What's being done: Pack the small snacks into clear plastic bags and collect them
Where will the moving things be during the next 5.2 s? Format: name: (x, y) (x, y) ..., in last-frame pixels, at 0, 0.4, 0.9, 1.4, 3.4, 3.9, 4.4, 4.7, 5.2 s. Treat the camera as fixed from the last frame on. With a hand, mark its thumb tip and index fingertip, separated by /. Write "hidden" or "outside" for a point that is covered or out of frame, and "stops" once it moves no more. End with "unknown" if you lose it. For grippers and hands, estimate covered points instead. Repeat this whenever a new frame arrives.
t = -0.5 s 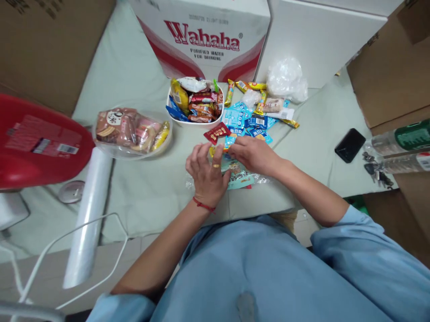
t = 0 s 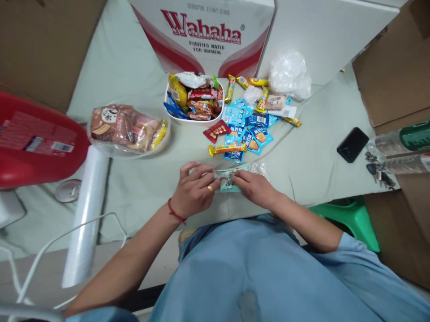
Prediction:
mint green snack packet in clear plastic: (230, 179) (228, 179) (236, 173) (235, 175) (134, 114) (141, 124) (121, 123) (121, 123) (156, 143)
clear plastic bowl of snacks: (129, 131) (129, 131) (129, 131) (129, 131) (129, 131) (129, 131) (129, 131) (129, 131) (151, 160)
left hand: (215, 185)/(223, 184) (200, 178)/(191, 168) (236, 183)/(239, 175) (235, 188)/(237, 172) (137, 115)/(124, 92) (116, 106)/(103, 80) (115, 133)/(102, 111) (163, 198)/(156, 187) (161, 204)/(156, 192)
right hand: (237, 183)/(231, 184) (237, 191)/(225, 183) (237, 191)/(230, 190) (258, 174)/(261, 173) (254, 173)/(250, 171) (263, 173)/(258, 173) (248, 164)/(242, 162) (172, 172)/(155, 165) (187, 171)/(184, 174)

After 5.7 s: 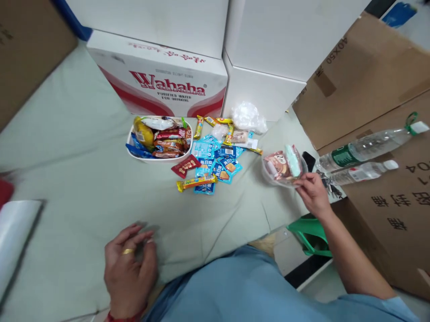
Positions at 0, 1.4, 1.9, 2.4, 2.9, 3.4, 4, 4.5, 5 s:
mint green snack packet in clear plastic: (292, 160) (289, 139) stops
clear plastic bowl of snacks: (284, 168) (279, 145) stops
clear plastic bag: hidden (217, 185) (218, 186) (224, 185) (222, 189) (225, 193) (220, 193) (217, 197) (218, 191)
left hand: (152, 242)/(155, 231) (220, 190)/(212, 187) (208, 185)/(203, 186) (211, 185)/(209, 191) (212, 187)/(207, 190) (210, 193)/(205, 195) (210, 193)/(206, 195) (196, 185)/(191, 184) (196, 184)/(193, 184)
right hand: (296, 187)/(292, 185) (220, 188)/(224, 189) (232, 185)/(235, 183) (229, 181)/(227, 180) (233, 181)/(232, 180) (240, 187)/(240, 170) (228, 187)/(223, 187) (242, 228)/(233, 229) (245, 181)/(238, 184)

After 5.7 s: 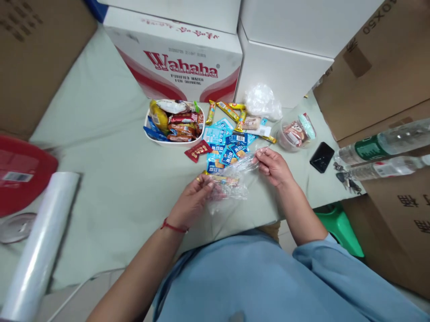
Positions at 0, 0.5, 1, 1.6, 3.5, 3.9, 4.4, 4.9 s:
clear plastic bag: (230, 181) (222, 184) (226, 186) (230, 183) (205, 213) (210, 206) (211, 211) (214, 209)
yellow snack stick: (223, 179) (223, 179) (223, 179) (223, 179) (223, 179) (223, 179) (223, 179) (230, 146)
left hand: (217, 183)/(213, 186) (207, 178)/(203, 182) (212, 183)/(203, 175) (226, 192)/(223, 196) (155, 192)/(158, 204) (179, 211)/(180, 200) (181, 218)/(186, 196) (189, 218)/(192, 197)
right hand: (256, 153)/(258, 155) (256, 163)/(250, 166) (243, 187)/(242, 189) (236, 188)/(238, 192) (236, 186)/(240, 190) (238, 188)/(240, 191) (241, 155)/(243, 159) (233, 150)/(233, 145)

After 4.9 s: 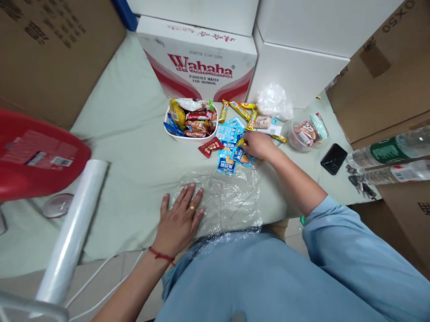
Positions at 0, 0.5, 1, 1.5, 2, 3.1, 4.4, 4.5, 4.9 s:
clear plastic bag: (224, 203) (225, 202) (220, 200) (222, 197) (221, 195) (223, 197) (219, 194) stops
yellow snack stick: (242, 142) (268, 145) stops
dark red snack packet: (211, 147) (211, 147) (211, 147) (210, 148) (241, 140) (270, 161) stops
dark blue snack packet: (248, 136) (248, 136) (248, 136) (248, 136) hidden (255, 124) (236, 175) (236, 172) (222, 188)
bunch of blue cracker packets: (235, 157) (234, 147) (243, 148) stops
left hand: (200, 210)/(203, 190) (200, 206)/(205, 187) (198, 196)/(201, 178) (195, 191)/(196, 174) (196, 192)/(196, 173) (197, 192)/(196, 173) (198, 193)/(194, 173) (199, 193)/(193, 172) (197, 193)/(189, 171)
right hand: (244, 147)/(244, 144) (235, 158)/(228, 153) (232, 188)/(221, 176) (221, 150)/(210, 144) (242, 143)/(239, 145) (260, 127)/(258, 128) (240, 180)/(233, 171) stops

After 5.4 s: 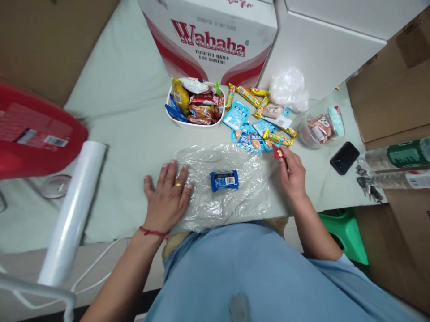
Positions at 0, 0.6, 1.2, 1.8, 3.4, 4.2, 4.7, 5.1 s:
clear plastic bag: (224, 188) (214, 190) (209, 195) (206, 175) (208, 169) (211, 170) (203, 179) (220, 173)
dark red snack packet: (278, 153) (216, 180) (222, 187) (222, 187) hidden hidden hidden (227, 172)
dark blue snack packet: (224, 181) (224, 181) (213, 183) (210, 182) (211, 176) (208, 179) stops
left hand: (189, 185)/(188, 164) (185, 212)/(201, 193) (188, 210)/(202, 198) (176, 166)/(169, 158) (218, 187)/(216, 194) (217, 168)/(202, 145) (200, 169)/(193, 174) (221, 179)/(224, 177)
right hand: (278, 162)/(275, 147) (222, 193)/(215, 174) (225, 182)/(215, 180) (216, 181)/(214, 174) (224, 196)/(210, 188) (224, 188)/(210, 185) (225, 187)/(205, 179) (233, 196)/(213, 177)

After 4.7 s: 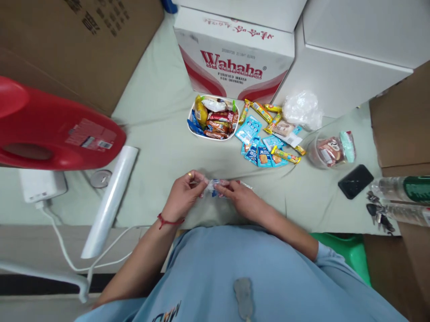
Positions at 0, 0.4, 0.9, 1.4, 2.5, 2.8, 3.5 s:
clear plastic bag: (212, 188) (227, 184) (232, 189) (214, 187) (252, 190) (341, 169) hidden
dark blue snack packet: (214, 190) (215, 187) (215, 184) (213, 185) (252, 189) (342, 170) hidden
left hand: (210, 180)/(204, 182) (227, 190)/(230, 189) (224, 199)/(233, 187) (222, 212)/(230, 196) (257, 191)/(251, 183) (242, 186)/(238, 183) (231, 190)/(232, 188)
right hand: (230, 197)/(213, 187) (237, 206)/(221, 187) (249, 199)/(248, 196) (216, 175)/(217, 176) (253, 193)/(252, 182) (353, 168)/(351, 156) (342, 132)/(337, 133)

